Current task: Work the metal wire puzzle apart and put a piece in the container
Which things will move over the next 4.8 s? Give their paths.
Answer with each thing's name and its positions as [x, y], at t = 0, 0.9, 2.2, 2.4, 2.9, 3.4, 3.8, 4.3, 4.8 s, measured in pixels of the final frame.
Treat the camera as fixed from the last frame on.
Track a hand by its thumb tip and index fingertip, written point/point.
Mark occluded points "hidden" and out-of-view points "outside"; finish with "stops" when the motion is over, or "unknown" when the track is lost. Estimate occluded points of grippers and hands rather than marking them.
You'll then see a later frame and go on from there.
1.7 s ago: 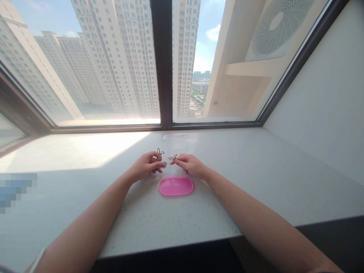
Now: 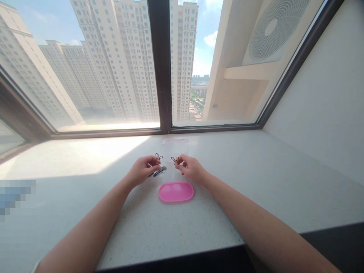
left hand: [162, 167]/[158, 167] [161, 165]/[159, 153] [164, 170]/[162, 155] stops
right hand: [177, 167]/[176, 165] [177, 168]/[174, 153] [178, 170]/[172, 160] [177, 171]/[173, 161] [178, 171]/[171, 159] [178, 171]/[171, 158] [175, 174]/[172, 158] stops

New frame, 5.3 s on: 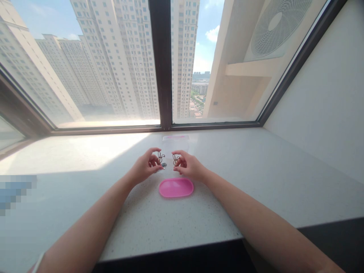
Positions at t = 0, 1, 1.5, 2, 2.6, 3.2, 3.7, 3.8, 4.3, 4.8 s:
metal wire butterfly piece: [161, 157] [161, 157] [162, 158] [164, 159] [168, 164] stops
metal wire butterfly piece: [176, 159] [176, 159] [176, 160] [173, 159] [172, 165] [172, 166] [171, 164] stops
left hand: [164, 166]/[161, 153] [164, 166]/[162, 153] [164, 168]/[163, 153] [165, 170]/[165, 154] [167, 175]/[171, 159] [167, 169]/[171, 162] [166, 166]/[166, 161] [167, 166]/[166, 161] [169, 167]/[167, 161] [167, 162]/[164, 161]
right hand: [175, 171]/[172, 155] [175, 170]/[172, 154] [175, 171]/[172, 155] [174, 170]/[170, 152] [172, 176]/[169, 152] [171, 177]/[166, 168] [170, 173]/[169, 166] [170, 172]/[170, 164] [171, 174]/[167, 165] [170, 169]/[168, 166]

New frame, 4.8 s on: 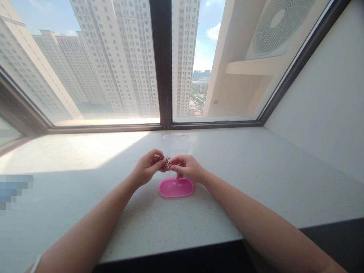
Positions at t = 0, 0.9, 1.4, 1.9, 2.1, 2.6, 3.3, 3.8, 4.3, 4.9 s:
metal wire butterfly piece: [167, 163] [169, 164] [169, 164] [166, 164] [163, 163] [155, 164] stops
metal wire butterfly piece: [169, 164] [172, 164] [171, 163] [171, 161] [173, 153] [183, 144] [179, 152] [182, 164] [181, 163] [178, 147]
left hand: [167, 161]/[164, 160] [168, 164]/[167, 164] [167, 163]/[168, 164] [166, 162]/[166, 161] [165, 161]/[165, 158] [156, 157]/[157, 158] stops
right hand: [170, 169]/[168, 166] [172, 170]/[173, 166] [172, 167]/[170, 164] [174, 163]/[172, 159] [180, 154]/[178, 151] [188, 147]/[187, 144] [186, 149]/[184, 146] [186, 151]/[186, 147] [186, 164]/[184, 163] [185, 153]/[184, 153]

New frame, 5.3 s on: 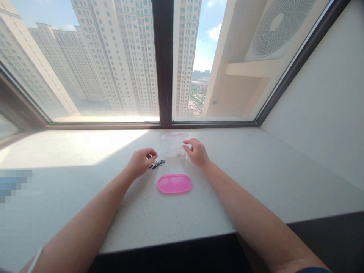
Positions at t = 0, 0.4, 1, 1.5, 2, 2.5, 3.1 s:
dark gray hair clip: [159, 164] [159, 164] [159, 164] [159, 164] [159, 164] [159, 165] [164, 170]
left hand: [157, 156]/[156, 158] [157, 156]/[157, 158] [154, 153]/[154, 155] [155, 160]/[156, 159] [154, 159]/[155, 158] [150, 154]/[154, 155] [142, 171]/[135, 172]
right hand: [185, 146]/[183, 143] [183, 150]/[186, 133] [176, 154]/[180, 139] [176, 152]/[178, 142] [178, 150]/[178, 144] [165, 176]/[161, 171] [169, 173]/[170, 173]

